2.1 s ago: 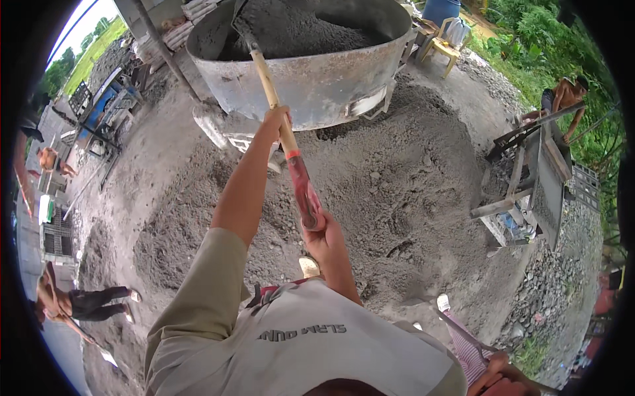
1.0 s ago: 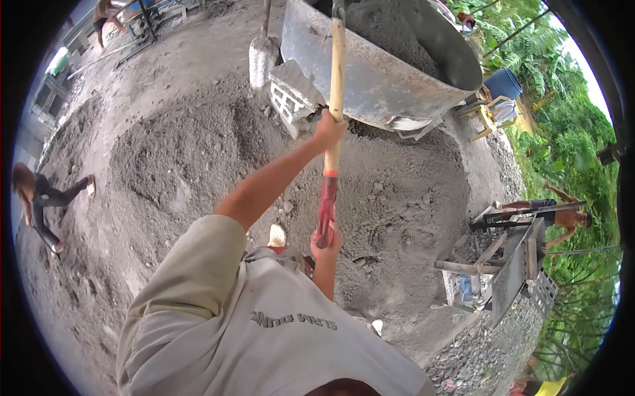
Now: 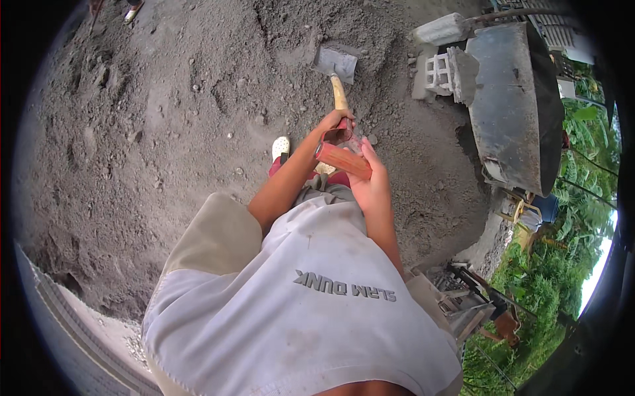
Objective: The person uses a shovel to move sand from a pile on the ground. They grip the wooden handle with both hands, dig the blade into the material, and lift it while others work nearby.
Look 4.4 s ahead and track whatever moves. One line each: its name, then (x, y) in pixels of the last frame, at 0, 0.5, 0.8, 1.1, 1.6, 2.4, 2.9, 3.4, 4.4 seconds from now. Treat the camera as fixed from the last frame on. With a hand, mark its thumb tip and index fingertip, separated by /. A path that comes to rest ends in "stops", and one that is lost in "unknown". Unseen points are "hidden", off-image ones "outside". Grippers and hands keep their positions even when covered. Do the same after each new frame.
shovel with wooden shaft and red grip: (340, 99) (319, 138) (325, 157) (326, 158) (313, 147) (347, 204) (329, 127) (295, 103) (290, 137)
left hand: (351, 116)/(351, 119) (331, 144)/(330, 148) (280, 172)/(285, 160) (296, 175)/(303, 176) (264, 163)/(272, 162) (338, 157)/(347, 147) (289, 130)/(296, 124) (268, 120)/(280, 118) (271, 152)/(280, 146)
right hand: (370, 148)/(363, 144) (350, 182)/(348, 185) (324, 187)/(321, 175) (332, 184)/(323, 173) (283, 200)/(285, 170) (370, 251)/(369, 237) (315, 164)/(312, 156) (278, 160)/(281, 150) (282, 177)/(283, 168)

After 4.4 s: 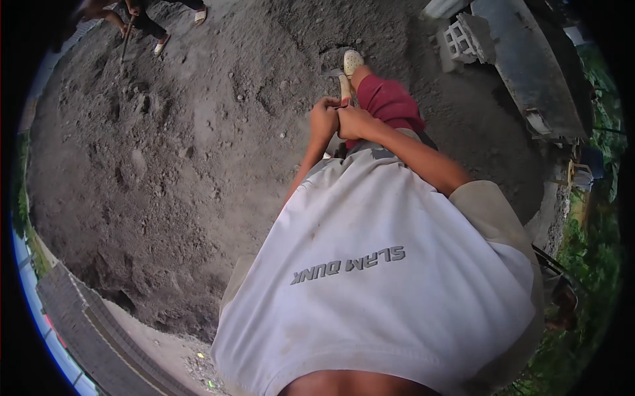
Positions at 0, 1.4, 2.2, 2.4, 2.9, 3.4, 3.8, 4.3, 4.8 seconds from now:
shovel with wooden shaft and red grip: (344, 91) (336, 85) (405, 117) (409, 110) (397, 81) (403, 110) (427, 117) (420, 118) (502, 45)
left hand: (330, 108)/(337, 103) (327, 128)/(328, 117) (392, 130)/(400, 127) (404, 130)/(404, 135) (377, 79)/(380, 83) (387, 101)/(386, 103) (391, 103)/(392, 106) (396, 109)/(397, 103) (510, 37)/(503, 33)
right hand: (344, 127)/(343, 121) (335, 142)/(338, 135) (415, 150)/(436, 134) (434, 131)/(412, 131) (461, 99)/(458, 100) (471, 162)/(472, 164) (501, 156)/(500, 161) (469, 193)/(467, 195) (471, 129)/(469, 128)

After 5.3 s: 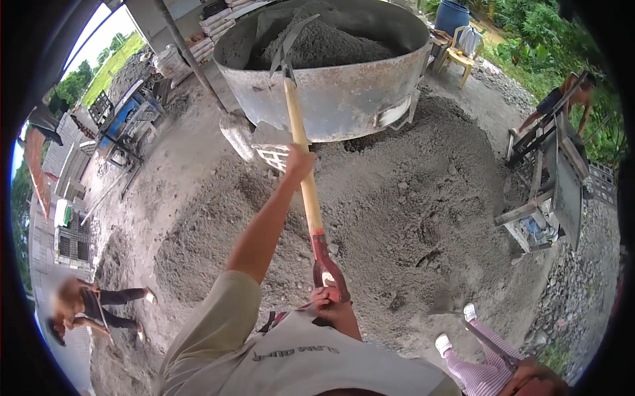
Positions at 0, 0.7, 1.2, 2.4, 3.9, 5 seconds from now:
shovel with wooden shaft and red grip: (304, 163) (292, 343) (266, 377) (182, 379) (185, 340) (236, 374)
left hand: (312, 155)/(297, 149) (306, 316)/(307, 319) (269, 349)/(271, 351) (199, 394)/(198, 394) (195, 350)/(193, 344) (266, 382)/(271, 382)
right hand: (331, 278)/(324, 284) (325, 372)/(328, 364) (269, 395)/(269, 391) (199, 386)/(201, 386) (203, 355)/(200, 350) (267, 382)/(268, 377)

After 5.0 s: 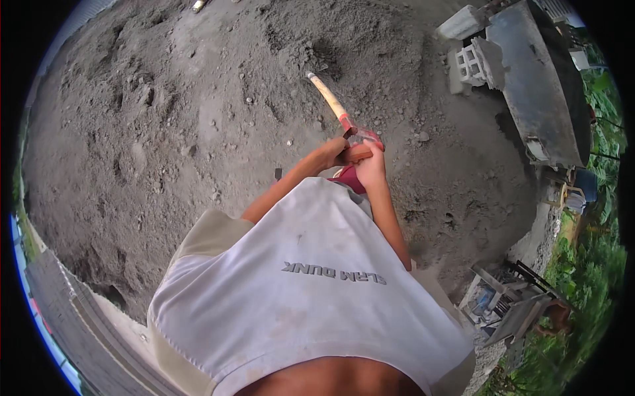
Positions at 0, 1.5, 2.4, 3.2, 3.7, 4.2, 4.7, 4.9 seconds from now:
shovel with wooden shaft and red grip: (333, 103) (375, 134) (415, 156) (483, 65) (530, 85) (464, 118) (412, 151) (394, 156)
left hand: (349, 143)/(351, 148) (349, 118)/(348, 121) (380, 157)/(380, 160) (477, 50)/(475, 55) (533, 84)/(530, 72) (448, 98)/(445, 99) (362, 127)/(363, 128) (351, 129)/(351, 131)
right hand: (367, 142)/(363, 140) (446, 177)/(454, 179) (485, 148)/(487, 143) (474, 158)/(473, 160) (489, 140)/(487, 139) (495, 203)/(499, 203) (507, 179)/(508, 181) (492, 203)/(491, 206)

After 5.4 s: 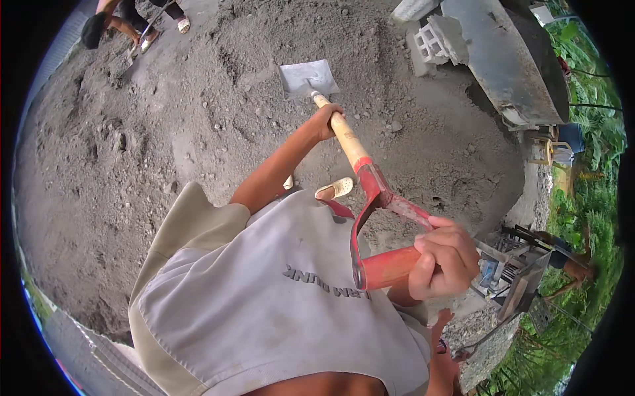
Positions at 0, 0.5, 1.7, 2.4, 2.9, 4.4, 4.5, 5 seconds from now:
shovel with wooden shaft and red grip: (342, 132) (310, 82) (302, 41) (324, 64) (330, 80) (293, 87) (295, 99) (332, 128)
left hand: (341, 109)/(340, 111) (292, 104)/(294, 94) (281, 72)/(285, 72) (325, 83)/(326, 83) (323, 119)/(321, 118) (273, 118)/(267, 115) (282, 131)/(276, 128) (327, 162)/(327, 168)
right hand: (422, 241)/(421, 242) (320, 106)/(327, 114) (298, 68)/(308, 73) (337, 92)/(336, 89) (332, 130)/(332, 126) (281, 140)/(285, 138) (290, 151)/(295, 147) (335, 177)/(337, 167)

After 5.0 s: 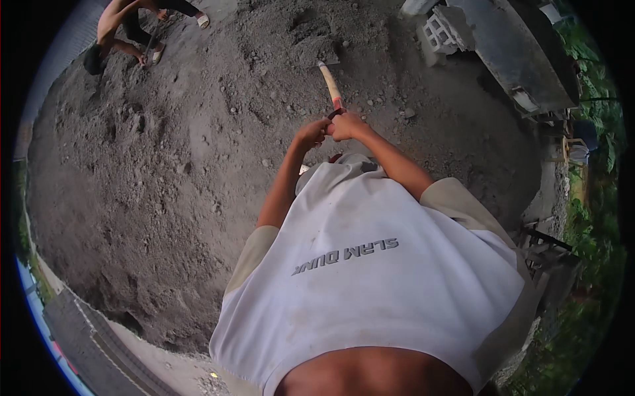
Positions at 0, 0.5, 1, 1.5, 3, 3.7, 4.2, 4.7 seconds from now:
shovel with wooden shaft and red grip: (331, 86) (364, 83) (369, 70) (360, 83) (351, 127) (370, 134) (399, 36) (493, 26)
left hand: (328, 119)/(329, 127) (360, 111)/(367, 120) (377, 92)/(362, 95) (348, 81)/(347, 85) (314, 126)/(314, 127) (345, 136)/(339, 132) (385, 19)/(384, 23) (494, 22)/(491, 12)
right hand: (338, 134)/(339, 126) (378, 122)/(392, 100) (412, 103)/(406, 105) (433, 116)/(431, 120) (452, 133)/(454, 137) (459, 147)/(461, 151) (433, 137)/(432, 137) (459, 73)/(454, 66)

